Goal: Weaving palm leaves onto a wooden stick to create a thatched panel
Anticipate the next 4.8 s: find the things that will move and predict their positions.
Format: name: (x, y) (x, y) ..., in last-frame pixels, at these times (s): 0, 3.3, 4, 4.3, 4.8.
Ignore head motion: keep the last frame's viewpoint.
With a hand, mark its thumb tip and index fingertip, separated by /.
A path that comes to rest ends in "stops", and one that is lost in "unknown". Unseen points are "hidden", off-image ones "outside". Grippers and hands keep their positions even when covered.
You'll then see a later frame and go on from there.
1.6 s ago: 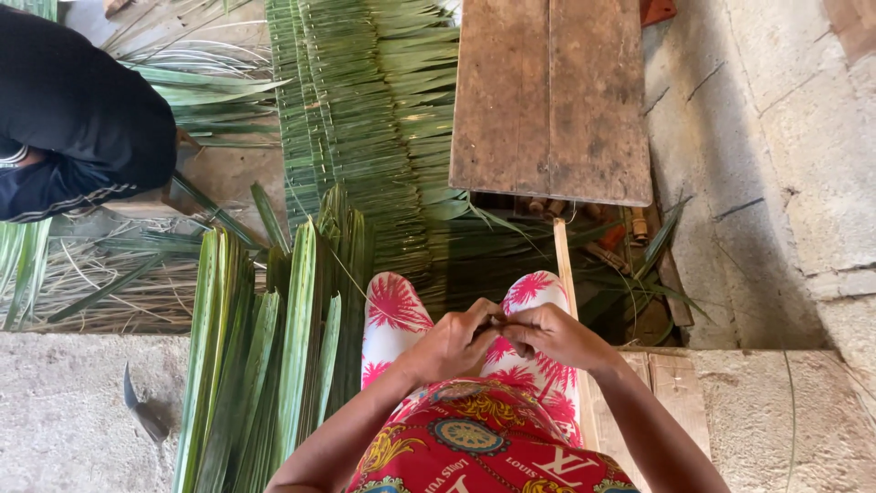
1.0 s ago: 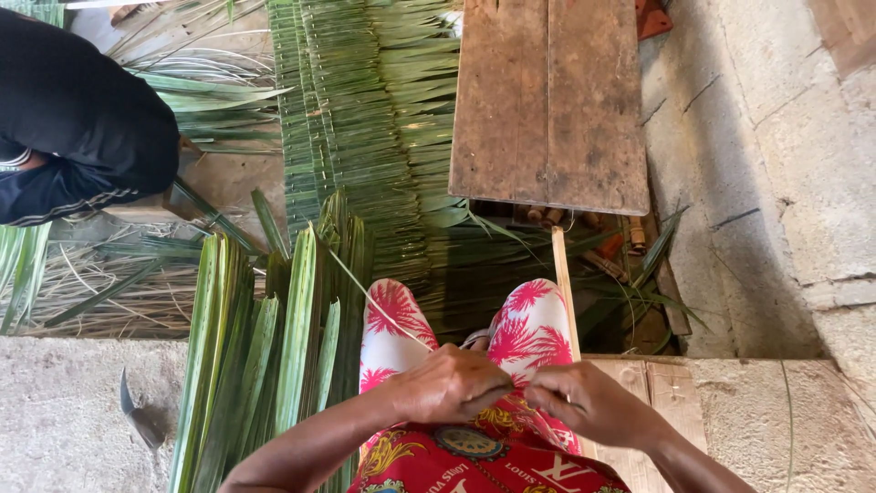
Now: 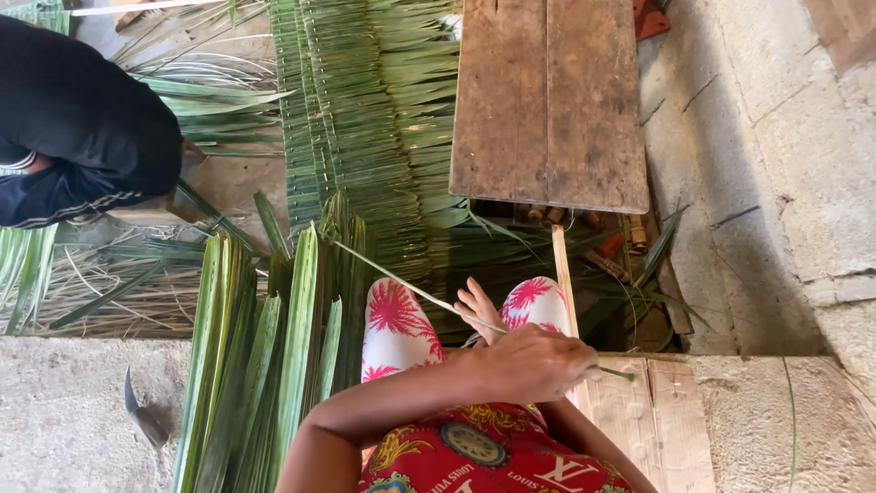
thin pale binding strip: (438, 301) (529, 163) (495, 137) (491, 134) (509, 145)
long flat wooden stick: (569, 315) (569, 315) (569, 315) (564, 342) (584, 347)
left hand: (583, 365)/(573, 369) (398, 299)/(413, 312) (455, 295)/(464, 301) (459, 277)/(470, 280) (476, 309)/(479, 311)
right hand: (462, 326)/(469, 285) outside (565, 247)/(582, 242) (555, 301)/(551, 311) (572, 305)/(570, 309)

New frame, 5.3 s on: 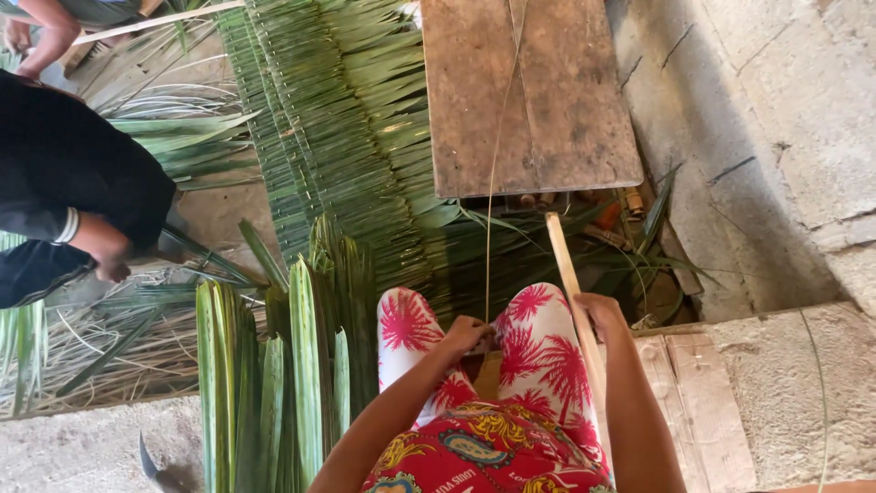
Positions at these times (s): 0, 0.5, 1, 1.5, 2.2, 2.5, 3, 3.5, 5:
thin pale binding strip: (498, 141) (489, 151) (477, 164) (493, 141) (489, 128) (486, 133) (484, 147) (482, 132) (494, 128)
long flat wooden stick: (583, 329) (573, 338) (566, 309) stops
small curved knife: (153, 468) (153, 468) (153, 468) (153, 468) (125, 428) (102, 382) (88, 322) (106, 311) hidden
left hand: (493, 327)/(493, 332) (486, 335)/(484, 329) (489, 314)/(485, 308) (402, 296)/(404, 290) (161, 428)/(163, 440) (95, 380)/(109, 381) (88, 317)/(109, 329) (96, 309)/(114, 320) (241, 342)/(233, 334)
right hand: (575, 296)/(577, 295) (560, 311)/(569, 306) (490, 314)/(499, 295) (478, 321)/(470, 316) (486, 321)/(473, 318) (486, 324)/(473, 321) (484, 332)/(470, 330) (484, 334)/(470, 331) (468, 331)/(462, 341)

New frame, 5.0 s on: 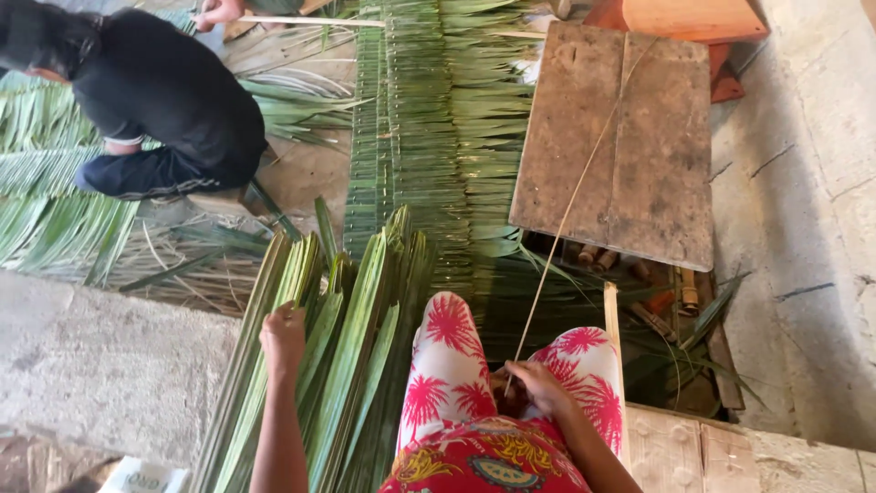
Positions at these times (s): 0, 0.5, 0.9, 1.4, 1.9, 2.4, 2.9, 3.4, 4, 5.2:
thin pale binding strip: (582, 178) (596, 187) (588, 206) (580, 216) (568, 226) (605, 236) (656, 271) (676, 256) (693, 296) (748, 300)
long green palm leaf: hidden hidden hidden hidden (331, 388) (320, 366) (330, 352) (342, 336) stops
left hand: (299, 314)/(293, 304) (339, 345)/(329, 333) (338, 342)/(332, 329) (341, 347)/(333, 344) (360, 344)/(351, 338) (313, 340)/(316, 340) (323, 341)/(325, 341) stops
right hand: (508, 365)/(499, 373) (525, 349)/(517, 347) (529, 349)/(526, 334) (521, 365)/(520, 350) (525, 358)/(520, 349) (593, 366)/(608, 348) (646, 406)/(648, 401) (644, 374)/(643, 373) (632, 358)/(633, 349) (652, 373)/(653, 363)

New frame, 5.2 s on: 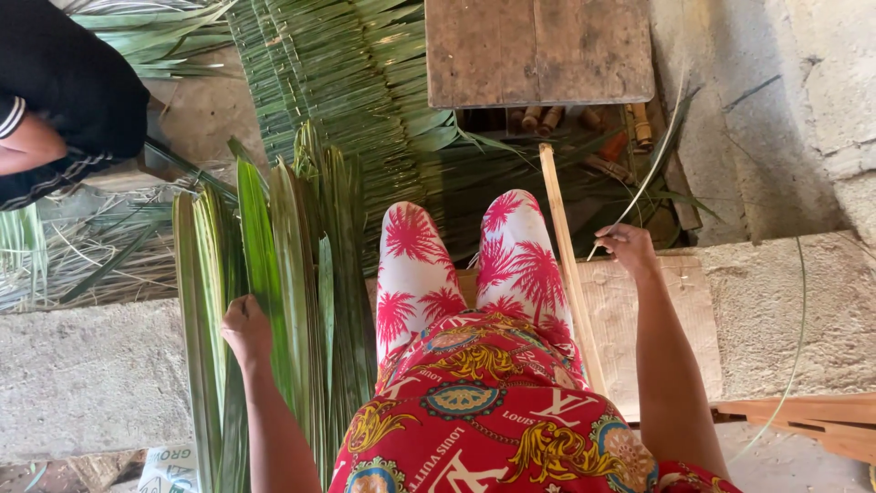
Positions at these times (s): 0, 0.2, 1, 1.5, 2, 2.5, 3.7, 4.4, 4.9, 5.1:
thin pale binding strip: (664, 144) (666, 140) (534, 124) stops
long green palm leaf: (268, 294) (266, 293) (298, 322) (372, 343) (393, 332) (390, 328) (390, 292) (419, 125) (482, 165) (478, 159)
long green palm leaf: (327, 315) (327, 315) (327, 315) (331, 297) (330, 306) (302, 316) (387, 280) (422, 105) (485, 150) (482, 146)
left hand: (252, 299)/(256, 298) (250, 299)/(255, 298) (287, 289)/(296, 288) (347, 304)/(337, 305) (341, 317)/(326, 317) (297, 251)/(293, 245) (402, 191)/(397, 179) (375, 300)/(375, 299) (419, 289)/(424, 307) (421, 287)/(425, 307)
right hand: (597, 241)/(597, 231) (595, 243)/(596, 232) (509, 227)/(505, 210) (388, 281)/(387, 284) (405, 274)/(405, 270) (404, 264)/(409, 259) (412, 205)/(417, 201) (585, 152)/(572, 144) (603, 189)/(588, 184) (610, 190)/(591, 191)

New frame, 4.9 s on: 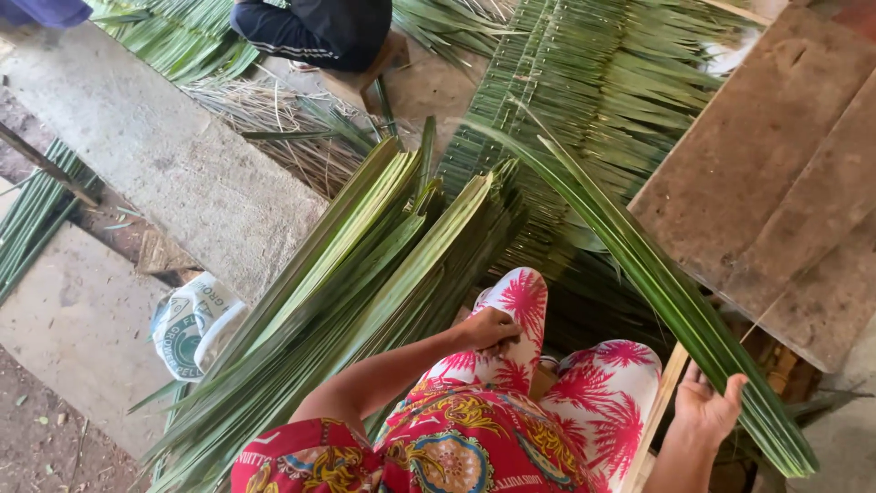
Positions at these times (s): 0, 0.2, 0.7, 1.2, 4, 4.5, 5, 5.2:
long green palm leaf: (643, 274) (635, 267) (620, 281) (617, 284) (613, 259) (628, 267) (626, 269) (621, 272)
long green palm leaf: (650, 264) (642, 258) (626, 273) (622, 275) (619, 251) (634, 259) (631, 261) (626, 264)
left hand: (521, 330)/(513, 347) (523, 330)/(514, 348) (522, 326)/(512, 346) (523, 325)/(514, 344) (714, 336)/(742, 315) (716, 346)/(742, 321) (707, 335)/(731, 316) (699, 337)/(724, 319)
right hand: (752, 374)/(732, 359) (747, 379)/(723, 366) (736, 359)/(714, 352) (726, 354)/(715, 347) unknown

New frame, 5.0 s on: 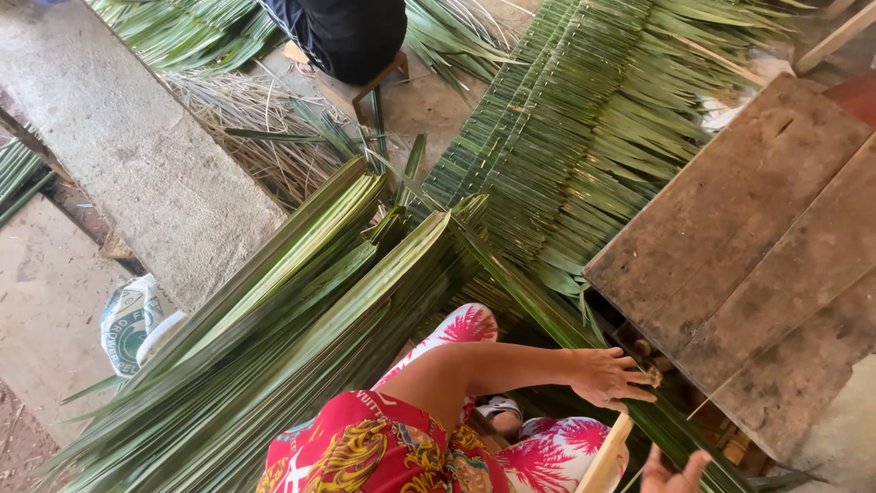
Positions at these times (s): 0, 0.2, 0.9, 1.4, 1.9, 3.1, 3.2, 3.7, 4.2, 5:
long green palm leaf: (564, 326) (562, 327) (534, 317) (536, 315) (540, 311) (530, 308) (528, 308) (535, 310) (538, 313) (645, 415)
long green palm leaf: (569, 319) (568, 320) (541, 311) (545, 310) (548, 305) (539, 303) (537, 302) (545, 304) (547, 308) (654, 410)
left hand: (626, 412)/(655, 397) (618, 413)/(648, 399) (604, 394)/(637, 379) (611, 367)/(631, 368) (623, 367)/(641, 369) (616, 371)/(628, 358) (616, 369)/(627, 357) (627, 368)/(638, 356) (607, 362)/(598, 364) (621, 372)/(599, 367)
right hand: (715, 456)/(698, 434) (681, 439)/(645, 436) (644, 395)/(643, 401) (639, 394)/(644, 399) (639, 398)/(645, 402) (637, 392)/(635, 395) (634, 396)/(634, 401) (648, 390)/(645, 397) (652, 396)/(645, 401) (620, 385)/(616, 392)

